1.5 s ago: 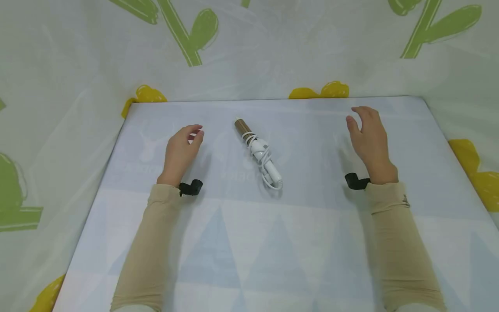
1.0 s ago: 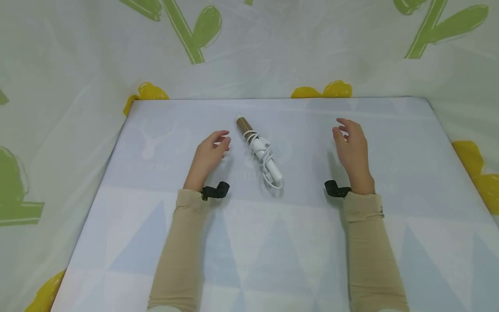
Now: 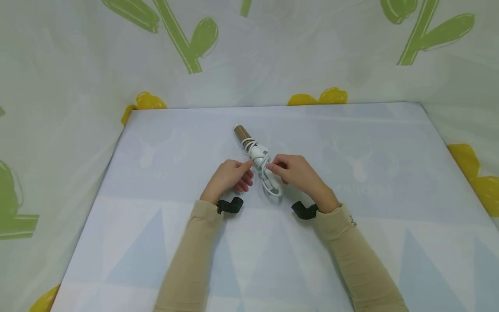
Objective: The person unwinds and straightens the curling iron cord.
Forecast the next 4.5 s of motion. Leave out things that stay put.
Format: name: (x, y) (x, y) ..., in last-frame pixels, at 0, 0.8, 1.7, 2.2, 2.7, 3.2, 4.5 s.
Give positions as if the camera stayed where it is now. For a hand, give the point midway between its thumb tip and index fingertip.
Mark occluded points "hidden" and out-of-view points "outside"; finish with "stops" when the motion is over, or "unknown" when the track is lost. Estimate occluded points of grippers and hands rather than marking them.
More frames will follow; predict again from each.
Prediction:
white and gold curling iron with cord: (259, 158) (262, 157) (270, 152) (273, 150) (276, 148) stops
left hand: (251, 170) (258, 177) (266, 176) (267, 170) (267, 169) (266, 171) (262, 173)
right hand: (269, 170) (267, 175) (265, 174) (268, 169) (272, 164) (276, 161) (270, 163)

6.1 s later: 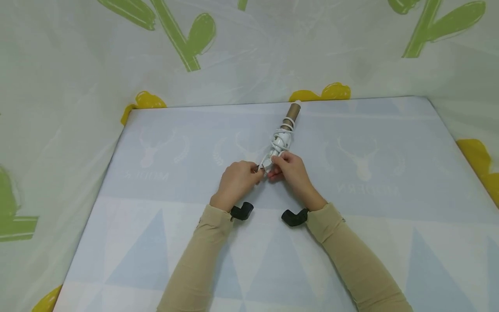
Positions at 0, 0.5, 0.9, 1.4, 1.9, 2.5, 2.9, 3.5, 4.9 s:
white and gold curling iron with cord: (278, 146) (280, 145) (276, 144) (263, 149) (254, 148) (249, 150) (248, 151) (244, 152) (251, 151)
left hand: (260, 175) (261, 180) (261, 172) (256, 169) (242, 160) (240, 156) (238, 160) (235, 168) (240, 156)
right hand: (274, 162) (275, 162) (272, 166) (268, 172) (262, 170) (262, 170) (268, 165) (272, 165) (283, 162)

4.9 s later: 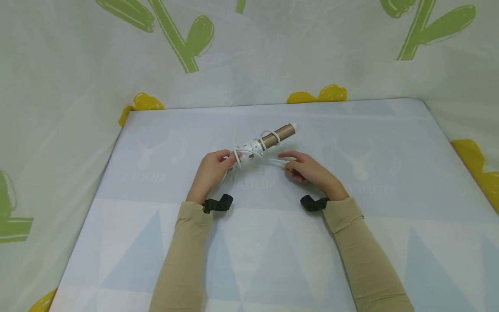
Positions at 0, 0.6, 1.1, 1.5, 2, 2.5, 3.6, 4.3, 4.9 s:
white and gold curling iron with cord: (249, 152) (252, 155) (254, 158) (254, 161) (252, 162) (251, 161) (246, 150) stops
right hand: (281, 162) (281, 159) (285, 158) (293, 156) (305, 144) (317, 137) (316, 145) (318, 142) (323, 139)

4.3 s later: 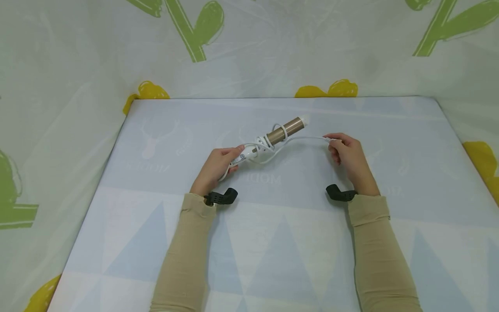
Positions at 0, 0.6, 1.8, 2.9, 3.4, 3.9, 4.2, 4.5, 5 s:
white and gold curling iron with cord: (257, 149) (255, 148) (262, 161) (262, 164) (259, 158) (255, 155) (254, 154) (253, 151) (251, 144)
left hand: (242, 150) (241, 154) (248, 164) (250, 169) (248, 163) (246, 157) (245, 155) (243, 152) (242, 150)
right hand: (328, 138) (333, 137) (325, 133) (307, 129) (311, 130) (323, 130) (330, 131) (337, 132) (355, 134)

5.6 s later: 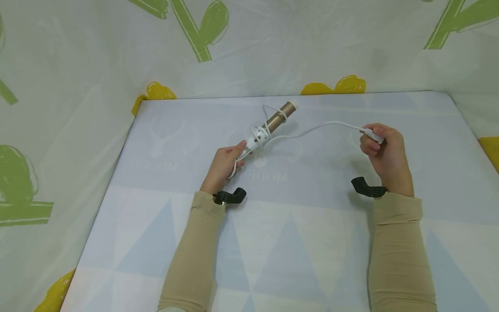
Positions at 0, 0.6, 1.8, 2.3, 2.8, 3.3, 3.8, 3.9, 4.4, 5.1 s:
white and gold curling iron with cord: (255, 141) (255, 141) (265, 151) (269, 155) (268, 157) (271, 158) (270, 158) (270, 158) (268, 155) (264, 147)
left hand: (246, 148) (246, 148) (255, 157) (258, 161) (258, 163) (256, 167) (258, 165) (258, 164) (257, 157) (254, 153)
right hand: (370, 132) (365, 135) (342, 129) (337, 118) (328, 113) (318, 118) (341, 112) (349, 111) (388, 105) (431, 110)

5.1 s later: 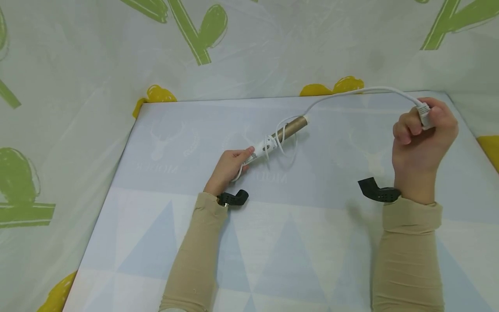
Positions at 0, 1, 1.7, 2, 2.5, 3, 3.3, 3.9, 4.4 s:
white and gold curling iron with cord: (263, 147) (258, 141) (257, 139) (257, 139) (258, 141) (258, 143) (260, 144) (265, 151) (266, 152)
right hand: (426, 108) (451, 114) (432, 116) (420, 116) (383, 118) (361, 118) (350, 120) (334, 118) (325, 115)

